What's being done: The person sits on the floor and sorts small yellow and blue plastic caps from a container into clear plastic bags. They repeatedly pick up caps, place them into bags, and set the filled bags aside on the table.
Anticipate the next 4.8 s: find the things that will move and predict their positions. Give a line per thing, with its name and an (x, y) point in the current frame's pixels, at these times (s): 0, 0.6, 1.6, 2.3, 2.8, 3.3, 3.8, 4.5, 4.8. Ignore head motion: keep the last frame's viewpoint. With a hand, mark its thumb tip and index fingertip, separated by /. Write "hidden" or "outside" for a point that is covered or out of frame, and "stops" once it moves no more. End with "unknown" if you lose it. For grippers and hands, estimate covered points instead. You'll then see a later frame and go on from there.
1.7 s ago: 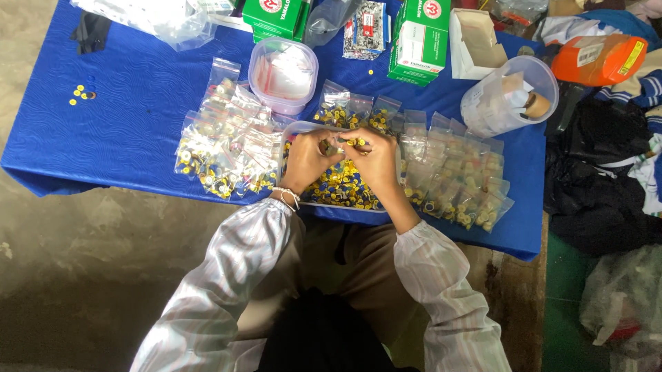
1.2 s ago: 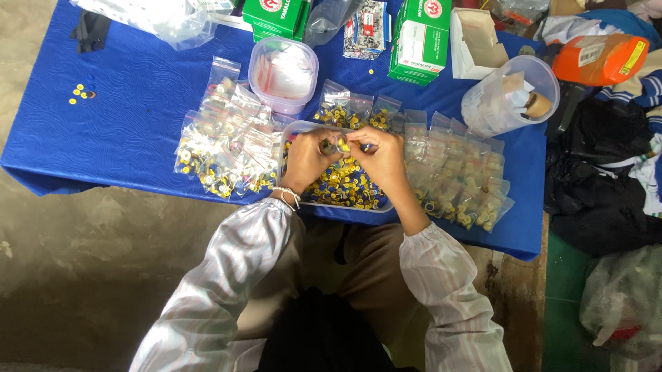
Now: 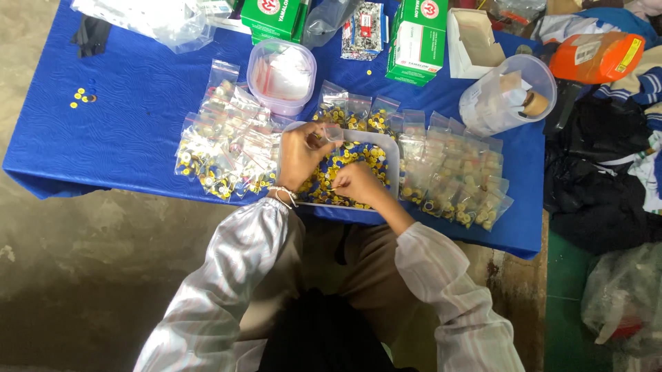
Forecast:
small clear zip bag: (325, 136) (334, 147) (323, 133) (335, 145) (332, 146) (329, 139) (328, 139) (331, 146) (333, 145)
pinch of yellow and blue caps: hidden hidden (337, 187) (354, 135) hidden hidden hidden hidden hidden
left hand: (340, 144)/(331, 127) (342, 155)/(342, 142) (333, 137)/(328, 118) (342, 154)/(339, 136) (341, 150)/(338, 138) (339, 144)/(331, 131) (336, 146)/(332, 126) (343, 149)/(338, 141) (344, 152)/(338, 137)
right hand: (335, 191)/(331, 186) (352, 147)/(346, 142) (337, 192)/(330, 183) (351, 141)/(349, 131) (346, 147)/(341, 142) (337, 179)/(336, 174) (344, 178)/(340, 167) (344, 144)/(340, 139) (345, 153)/(341, 145)

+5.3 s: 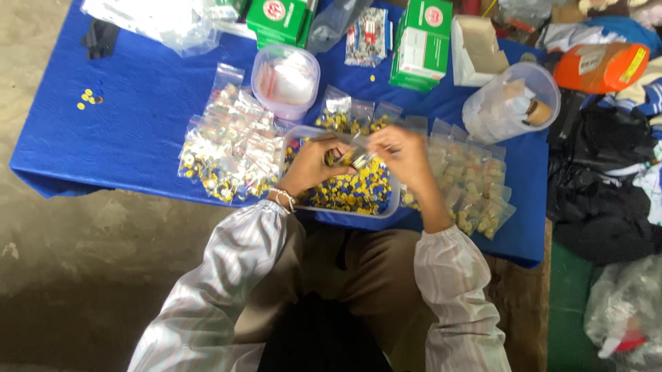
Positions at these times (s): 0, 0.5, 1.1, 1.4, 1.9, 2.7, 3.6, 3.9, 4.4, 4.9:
small clear zip bag: (357, 156) (385, 126) stops
small clear zip bag: hidden hidden hidden (280, 73) (336, 111) (348, 150) (351, 156) stops
left hand: (355, 169)/(348, 152) (275, 75)/(272, 71) (276, 78)/(282, 79) (276, 84)/(270, 75) (332, 124)/(333, 122) (346, 162)/(339, 155) (354, 159)/(348, 159) (341, 157)/(336, 164) (342, 179)/(356, 138) (342, 167)/(338, 169)
right hand: (374, 148)/(369, 136) (394, 115)/(385, 111) (396, 113)/(400, 102) (397, 105)/(399, 98) (340, 127)/(338, 121) (349, 156)/(348, 153) (347, 162)/(350, 160) (356, 159)/(356, 155) (341, 164)/(344, 155) (362, 160)/(362, 156)

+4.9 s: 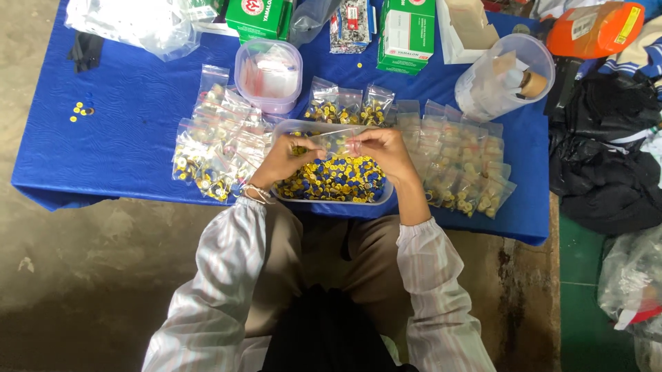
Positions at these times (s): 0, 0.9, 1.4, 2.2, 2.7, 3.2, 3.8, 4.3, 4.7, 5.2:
small clear zip bag: (333, 143) (298, 133) (305, 135) (318, 145) (326, 148) (325, 145) stops
pinch of yellow and blue caps: hidden hidden (316, 178) (345, 140) (339, 144) (338, 144) (331, 146) hidden hidden hidden
left hand: (329, 153)/(325, 155) (308, 133)/(300, 124) (317, 138)/(315, 122) (324, 151)/(323, 146) (332, 156)/(326, 148) (329, 149)/(330, 114) (326, 151)/(329, 115) (326, 148)/(327, 117) (329, 145)/(329, 134) (324, 148)/(325, 145)
right hand: (349, 145)/(349, 140) (332, 158)/(330, 156) (311, 189)/(308, 180) (336, 144)/(329, 132) (338, 148)/(335, 141) (336, 148)/(332, 141) (335, 145)/(326, 139) (336, 145)/(330, 143) (335, 144)/(330, 138) (340, 142)/(332, 141)

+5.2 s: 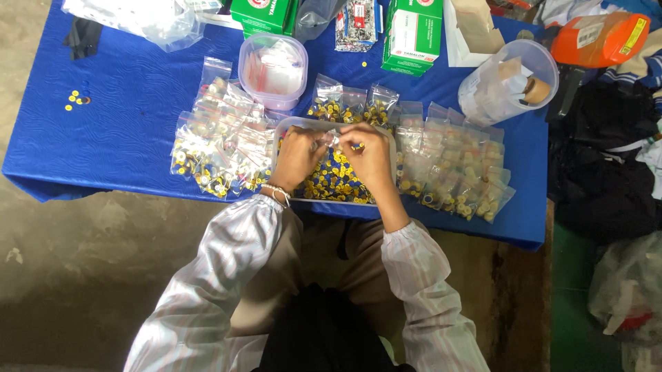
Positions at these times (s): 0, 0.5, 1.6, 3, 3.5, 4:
left hand: (327, 147)/(328, 144) (330, 148)/(330, 142) (334, 141)/(331, 134) (337, 149)/(333, 138) (335, 145)/(332, 125) (335, 147)/(327, 131)
right hand: (344, 142)/(337, 140) (334, 150)/(340, 138) (363, 154)/(359, 156) (342, 148)/(341, 135) (324, 188)/(321, 172) (345, 163)/(342, 159)

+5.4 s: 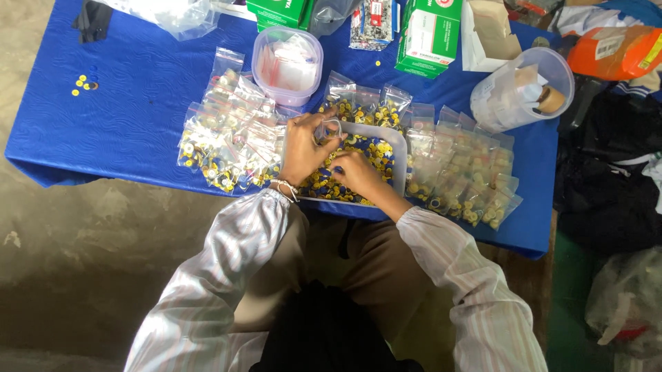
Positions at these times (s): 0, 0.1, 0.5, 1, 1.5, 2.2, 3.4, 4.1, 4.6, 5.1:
small clear zip bag: (328, 131) (328, 132) (335, 138) (333, 135) (329, 130) (335, 136) (333, 134) (337, 135) (334, 137) (341, 141)
left hand: (341, 138)/(338, 120) (340, 137)/(339, 122) (342, 144)/(342, 122) (341, 141)/(336, 126) (339, 137)/(339, 109) (345, 142)/(346, 119) (346, 141)/(345, 112) (343, 141)/(345, 118) (342, 141)/(339, 130) (355, 152)/(352, 120)
right hand: (332, 174)/(329, 169) (337, 175)/(335, 170) (352, 136)/(347, 129) (344, 128)/(342, 120) (328, 187)/(329, 171) (350, 136)/(349, 125) (331, 191)/(335, 177) (350, 131)/(348, 120) (344, 133)/(334, 126) (355, 144)/(353, 141)

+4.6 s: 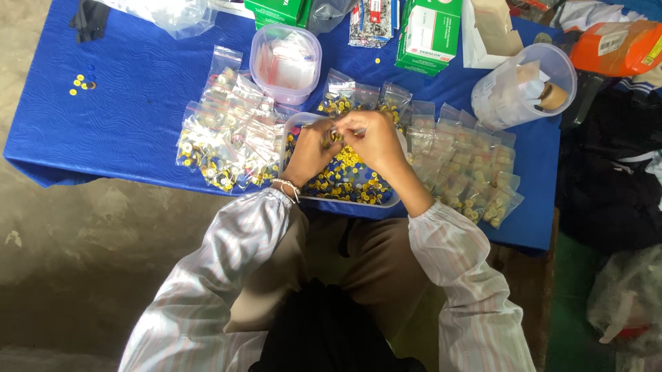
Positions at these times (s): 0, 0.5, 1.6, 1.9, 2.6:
small clear zip bag: (333, 136) (341, 140) (327, 99) stops
left hand: (342, 141)/(338, 129) (355, 151)/(352, 119) (279, 54)/(277, 54) (289, 74)/(275, 61) (282, 30)/(282, 37)
right hand: (344, 133)/(333, 125) (354, 144)/(352, 141) (328, 99)/(327, 103) (327, 99)/(326, 91) (332, 62)/(333, 57)

